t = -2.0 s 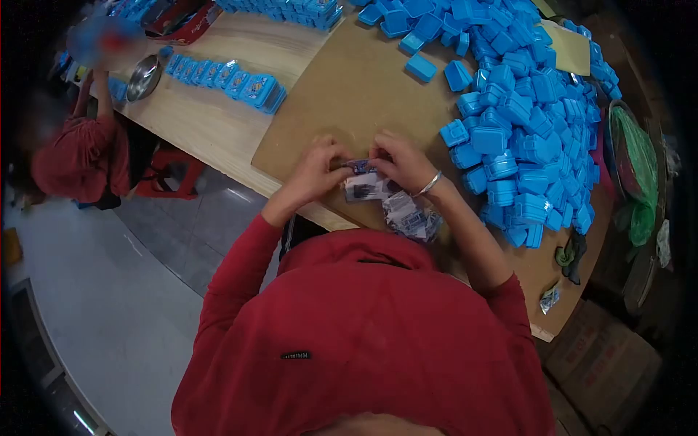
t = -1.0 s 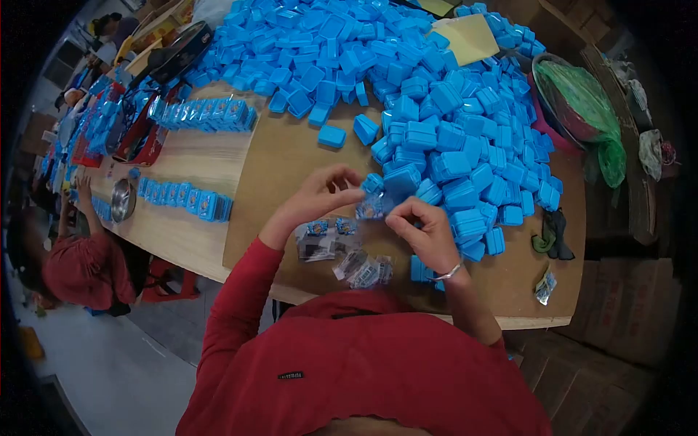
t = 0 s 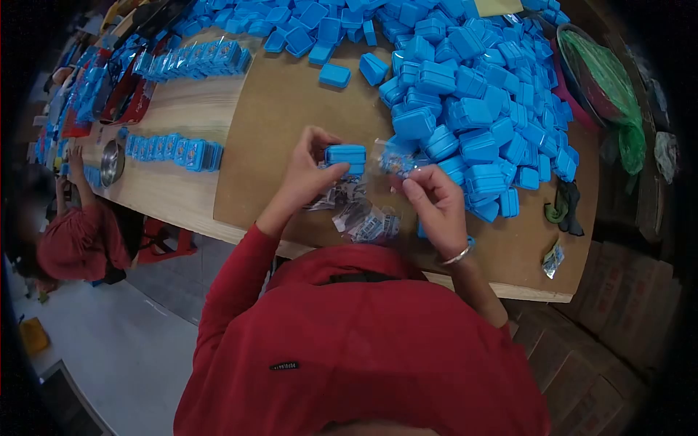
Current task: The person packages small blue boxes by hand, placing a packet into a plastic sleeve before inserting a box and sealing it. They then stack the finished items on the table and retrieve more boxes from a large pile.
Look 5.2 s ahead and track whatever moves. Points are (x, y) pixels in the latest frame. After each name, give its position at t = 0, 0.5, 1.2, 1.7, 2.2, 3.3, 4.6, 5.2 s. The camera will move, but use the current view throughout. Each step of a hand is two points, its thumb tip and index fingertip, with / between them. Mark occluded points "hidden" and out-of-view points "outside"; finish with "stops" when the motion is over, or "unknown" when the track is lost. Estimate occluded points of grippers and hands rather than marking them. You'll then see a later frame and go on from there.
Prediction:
small blue plastic box: (346, 159) (302, 145) (301, 148) (303, 154) (300, 154) (317, 144) (249, 177) (249, 177)
clear printed plastic sleeve: (394, 161) (349, 169) (336, 154) (331, 138) (332, 138) (320, 140) (249, 176) (249, 176)
clear printed plastic sleeve: hidden hidden hidden hidden hidden hidden (328, 159) (343, 116)
left hand: (346, 168)/(336, 141) (333, 181)/(331, 173) (297, 153)/(288, 143) (304, 168)/(287, 148) (302, 171)/(284, 148) (310, 155)/(295, 129) (327, 157)/(330, 156) (334, 117)/(331, 121)
right hand: (406, 185)/(404, 184) (364, 173)/(365, 167) (336, 165)/(335, 155) (346, 139)/(335, 134) (339, 157)/(342, 137) (320, 168)/(339, 85) (334, 150)/(338, 126) (348, 110)/(354, 107)

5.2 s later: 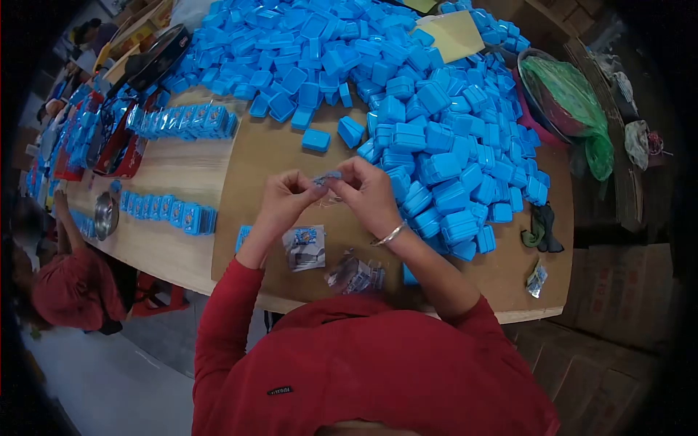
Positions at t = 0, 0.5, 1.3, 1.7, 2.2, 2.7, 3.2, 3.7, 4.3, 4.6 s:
small blue plastic box: hidden hidden (307, 198) (295, 222) (296, 219) (295, 227) (293, 246) (282, 230) (236, 256) (232, 260)
clear printed plastic sleeve: (328, 185) (428, 194) (354, 187) (336, 201) (335, 199) (302, 206) (293, 242) (282, 230) (236, 255) (232, 260)
left hand: (320, 187)/(317, 190) (400, 151)/(403, 123) (311, 197)/(314, 171) (315, 227)/(309, 190) (315, 229)/(310, 192) (323, 211)/(326, 186) (319, 244)/(321, 225) (282, 230)/(268, 210) (249, 257)/(232, 242) (272, 264)/(237, 228)
right hand: (332, 180)/(337, 176) (428, 196)/(426, 191) (360, 199)/(360, 189) (348, 211)/(347, 202) (345, 211)/(347, 195) (310, 242)/(319, 167) (321, 255)/(321, 171) (304, 236)/(295, 178) (267, 261)/(249, 217) (273, 267)/(253, 219)

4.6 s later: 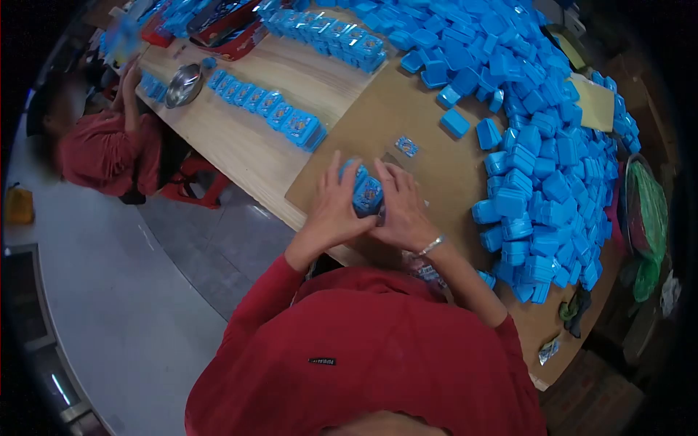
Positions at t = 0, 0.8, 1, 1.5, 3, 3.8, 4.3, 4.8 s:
small blue plastic box: (353, 177) (206, 63) (214, 73) (213, 74) (247, 70) stops
clear printed plastic sleeve: (353, 177) (206, 63) (214, 73) (213, 74) (247, 70) stops
small blue plastic box: (369, 195) (212, 68) (220, 78) (221, 81) (255, 76) stops
clear printed plastic sleeve: (369, 195) (212, 68) (220, 78) (221, 81) (255, 76) stops
small blue plastic box: hidden hidden hidden hidden (522, 206) (469, 187) (451, 186) (451, 185)
clear printed plastic sleeve: hidden hidden hidden (403, 209) (527, 244) (485, 206) (494, 208) (482, 207)
left hand: (373, 215)/(357, 162) (216, 80)/(203, 55) (218, 89)/(213, 62) (222, 74)/(211, 56) (507, 218)/(516, 191) (468, 200)/(469, 201) (453, 186)/(452, 173) (454, 189)/(446, 174)
right hand: (371, 219)/(382, 162) (407, 198)/(413, 155) (419, 187)/(426, 152) (417, 207)/(425, 195) (540, 243)/(539, 246) (500, 206)/(502, 200) (489, 217)/(488, 209) (476, 217)/(478, 206)

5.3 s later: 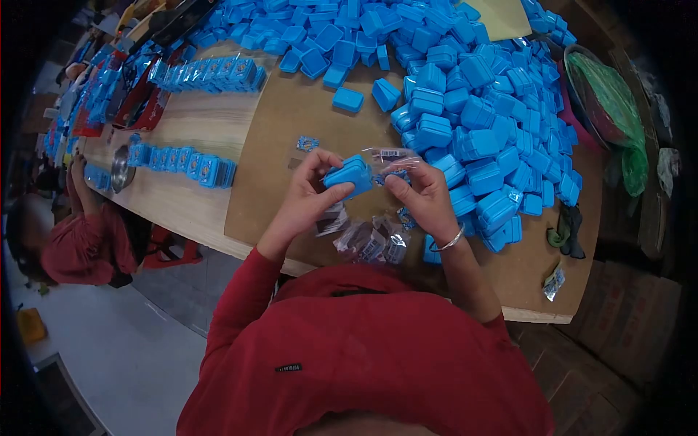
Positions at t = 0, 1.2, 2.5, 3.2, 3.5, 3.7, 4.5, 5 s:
clear printed plastic sleeve: (390, 166) (398, 173) (388, 170) (392, 172) (390, 170) (390, 171) (388, 168) (374, 166)
left hand: (351, 188)/(340, 166) (360, 201)/(352, 157) (351, 196)/(338, 136) (355, 206)/(343, 138) (354, 207)/(341, 136) (353, 205)/(340, 138) (349, 201)/(343, 148) (351, 203)/(344, 148)
right hand: (386, 182)/(383, 171) (387, 189)/(387, 183) (381, 193)/(381, 180) (383, 192)/(383, 182) (383, 184)/(379, 175) (392, 185)/(382, 178) (387, 188)/(381, 178) (379, 191)/(386, 155)

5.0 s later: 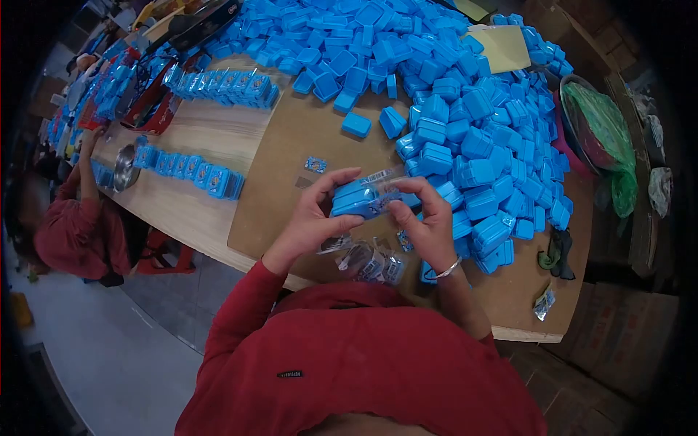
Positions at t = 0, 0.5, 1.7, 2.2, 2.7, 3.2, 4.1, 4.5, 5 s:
small blue plastic box: (357, 199) (369, 202) (282, 218) (275, 219) (268, 220) stops
clear printed plastic sleeve: (384, 189) (375, 188) (283, 215) (274, 217) (265, 219) stops
small blue plastic box: hidden hidden (412, 194) (412, 194) (412, 194) (390, 165) (353, 179) (353, 179) (345, 179)
clear printed plastic sleeve: (312, 171) (312, 171) (312, 171) (320, 190) (424, 222) (451, 215) (388, 216) (387, 210) (389, 201)
left hand: (361, 222)/(357, 170) (370, 203)/(368, 186) (284, 230)/(281, 220) (309, 194)/(312, 188) (415, 220)/(417, 219) (394, 172)/(383, 159) (368, 213)/(369, 212) (370, 202)/(367, 200) (343, 186)/(332, 170)
right hand: (387, 212)/(396, 180) (358, 226)/(393, 156) (326, 182)/(333, 163) (333, 188)/(339, 183) (440, 225)/(446, 223) (460, 227)/(466, 212) (398, 221)/(398, 217) (401, 221)/(405, 215) (390, 212)/(393, 206)

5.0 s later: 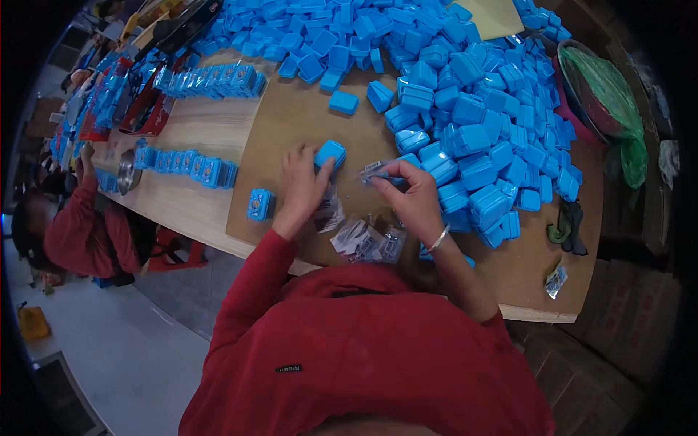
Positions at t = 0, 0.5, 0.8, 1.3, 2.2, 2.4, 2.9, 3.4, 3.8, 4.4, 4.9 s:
small blue plastic box: (330, 156) (337, 168) (338, 172) (338, 175) (341, 183) (343, 182) (339, 187) (342, 189) (345, 198) (346, 215) (343, 208)
clear printed plastic sleeve: (374, 174) (376, 161) (376, 165) (373, 163) (381, 171) (378, 169) (364, 170) (352, 172) (358, 166) (354, 185) (348, 202)
left hand: (330, 164)/(318, 148) (335, 173)/(329, 159) (336, 181)/(330, 160) (337, 192)/(327, 165) (342, 202)/(330, 170) (343, 200)/(335, 160) (338, 199)/(342, 159) (350, 180)/(356, 165) (349, 189)/(351, 173) (350, 207)/(343, 175) (350, 219)/(339, 183)
right hand: (376, 186)/(379, 178) (368, 175)/(368, 162) (375, 172)/(367, 168) (371, 178)/(369, 172) (375, 183)/(375, 178) (374, 184)/(376, 174) (366, 187)/(373, 161) (335, 216)/(352, 142) (346, 224)/(366, 134) (348, 240)/(361, 150) (338, 236)/(355, 140)

